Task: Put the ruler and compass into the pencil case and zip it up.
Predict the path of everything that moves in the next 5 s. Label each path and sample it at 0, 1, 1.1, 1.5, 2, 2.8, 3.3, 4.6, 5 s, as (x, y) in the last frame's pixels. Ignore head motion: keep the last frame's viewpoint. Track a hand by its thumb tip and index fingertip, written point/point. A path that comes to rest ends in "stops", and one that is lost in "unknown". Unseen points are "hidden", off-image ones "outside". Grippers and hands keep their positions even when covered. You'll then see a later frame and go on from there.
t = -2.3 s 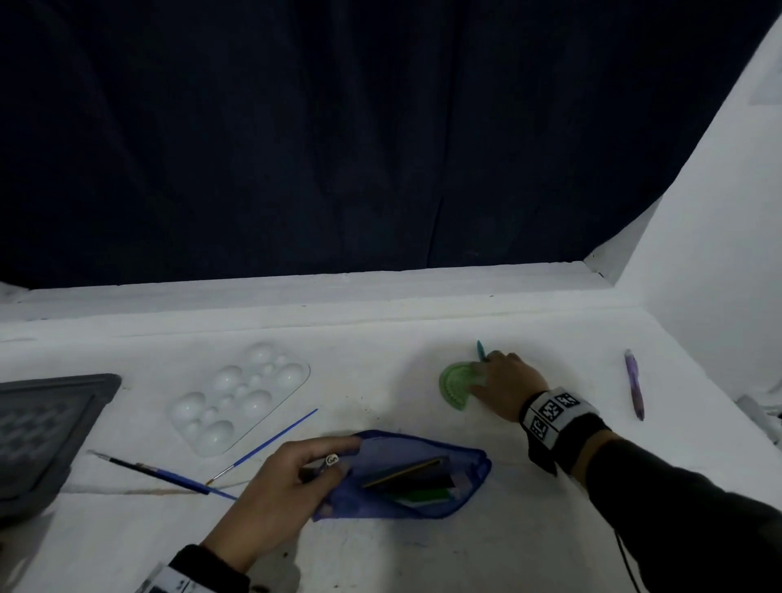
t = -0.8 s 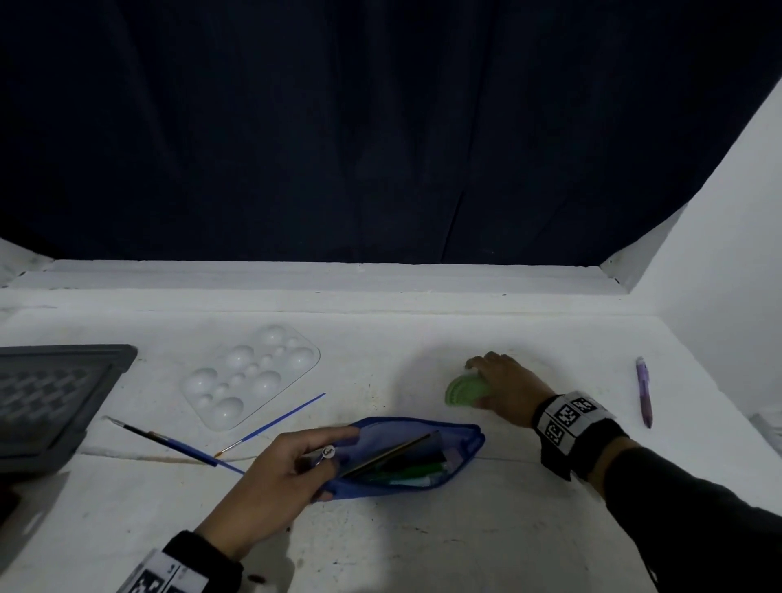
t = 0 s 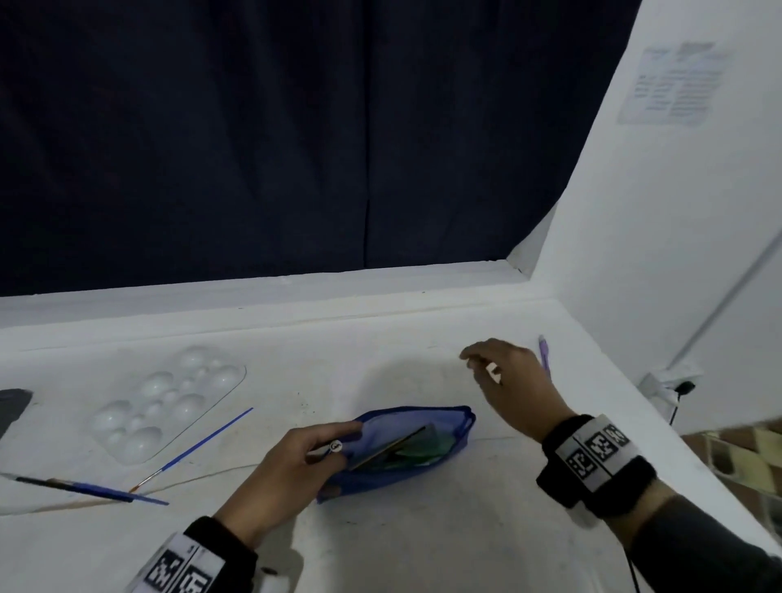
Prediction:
blue mesh pencil case: (401, 449) (248, 532) (199, 557) outside outside outside outside outside outside
purple pen: (544, 356) (239, 513) (167, 571) hidden hidden hidden hidden hidden hidden
left hand: (339, 454)/(364, 430) (170, 553)/(195, 519) (128, 574)/(156, 540) outside outside outside outside outside outside
right hand: (476, 361)/(461, 359) (324, 482)/(285, 488) (263, 535)/(222, 542) outside outside outside outside outside outside

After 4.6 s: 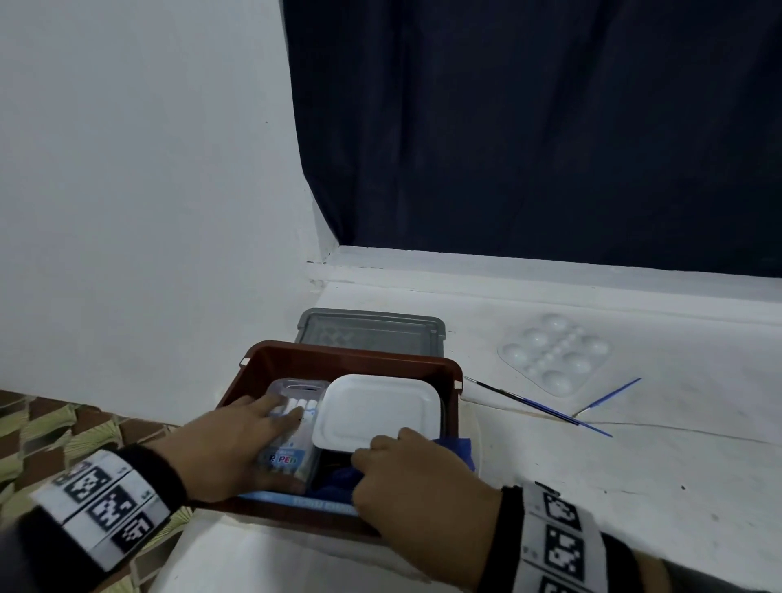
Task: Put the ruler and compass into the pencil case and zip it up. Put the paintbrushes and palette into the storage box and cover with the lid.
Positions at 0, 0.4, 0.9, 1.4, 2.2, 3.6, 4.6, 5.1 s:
blue mesh pencil case: (348, 481) (334, 483) (311, 479) (405, 488) stops
black paintbrush: (513, 396) (513, 396) (513, 396) (513, 396) (486, 382) (537, 455) (646, 408) (649, 329)
blue paintbrush: (608, 396) (608, 396) (608, 396) (608, 396) (604, 404) (603, 447) (667, 359) (678, 248)
blue paintbrush: (560, 415) (560, 415) (560, 415) (559, 416) (558, 418) (585, 460) (672, 376) (687, 273)
clear case of markers: (291, 434) (289, 437) (283, 428) (270, 431) stops
left hand: (305, 490)/(319, 404) (274, 462)/(319, 398) (255, 464)/(292, 423) (472, 413)/(478, 404) (558, 399)/(530, 395) (553, 464)/(546, 481) (665, 428)/(651, 446) (572, 334)/(619, 340)
right hand: (373, 507)/(359, 484) (375, 505)/(349, 472) (334, 495)/(323, 486) (559, 411)/(536, 402) (637, 407)/(625, 404) (618, 455)/(616, 451) (660, 383)/(646, 377) (678, 288)/(650, 280)

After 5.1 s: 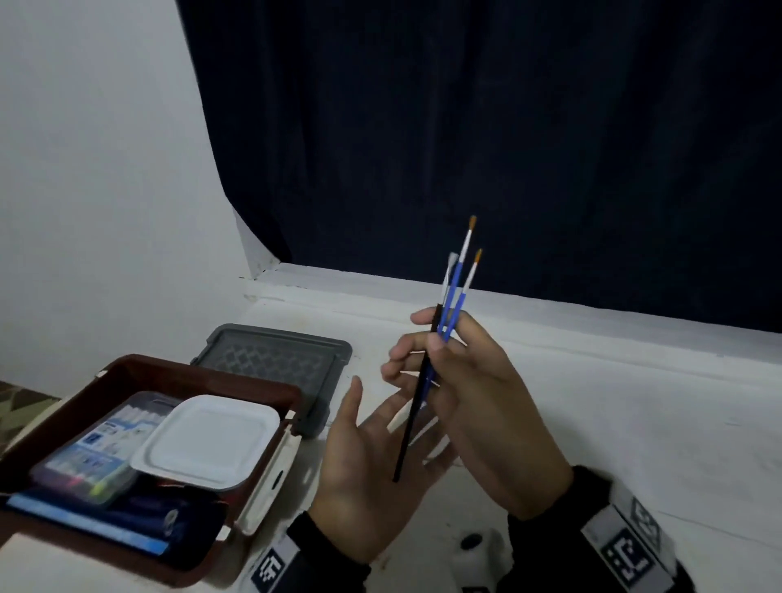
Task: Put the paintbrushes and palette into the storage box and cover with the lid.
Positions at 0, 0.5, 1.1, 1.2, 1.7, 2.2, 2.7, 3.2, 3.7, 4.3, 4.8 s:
black paintbrush: (424, 373) (244, 318) (206, 427) (211, 424) (211, 424) (211, 424) (211, 424) hidden hidden hidden hidden
blue paintbrush: (452, 291) (232, 324) (214, 435) (218, 437) (218, 437) (218, 437) (218, 437) hidden hidden hidden hidden
blue paintbrush: (453, 318) (239, 323) (208, 441) (214, 444) (214, 444) (214, 444) (214, 444) hidden hidden hidden hidden
white paint palette: (451, 384) (451, 384) (451, 384) (451, 384) (451, 384) (436, 416) (366, 376) (180, 394) (154, 435) (161, 442) (155, 434)
gray box lid: (275, 367) (275, 367) (275, 367) (275, 367) (275, 367) (275, 367) (275, 367) (275, 367) (275, 367) (252, 334) (215, 258)
left hand: (369, 372)/(433, 381) (131, 353)/(178, 346) (169, 457)/(193, 428) (182, 458)/(208, 424) (195, 468)/(217, 446) (191, 463)/(209, 438) (120, 468)/(146, 440) (62, 335)/(92, 326) (187, 367)/(189, 371) (201, 313)/(196, 314) (86, 237)/(111, 222)
right hand: (435, 333)/(415, 323) (215, 340)/(206, 330) (211, 423)/(215, 401) (235, 401)/(234, 397) (397, 433)/(423, 445) (404, 459)/(418, 438) (371, 371)/(368, 376) (183, 446)/(154, 418) (149, 450)/(152, 446) (178, 417)/(204, 408) (244, 281)/(310, 264)

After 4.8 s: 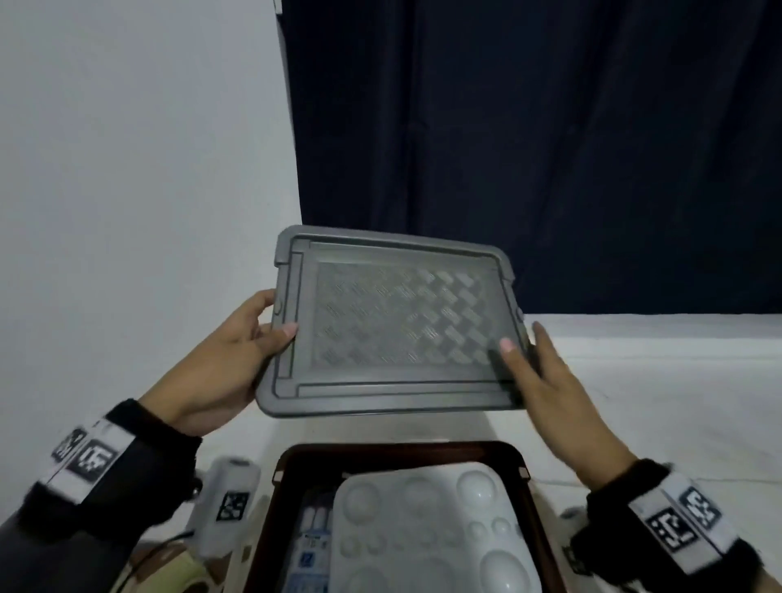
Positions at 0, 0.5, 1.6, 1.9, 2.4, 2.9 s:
gray box lid: (393, 322) (410, 571) (399, 560) (400, 526) (412, 366) (414, 343)
brown storage box: (403, 528) hidden hidden hidden (413, 427) (415, 394)
left hand: (294, 319)/(306, 298) (281, 579)/(267, 582) (292, 572)/(290, 487) (311, 527)/(294, 451) (347, 351)/(336, 342) (348, 324)/(341, 320)
right hand: (504, 341)/(526, 314) (541, 533)/(552, 538) (485, 539)/(527, 479) (477, 508)/(513, 452) (464, 361)/(478, 347) (460, 337)/(474, 330)

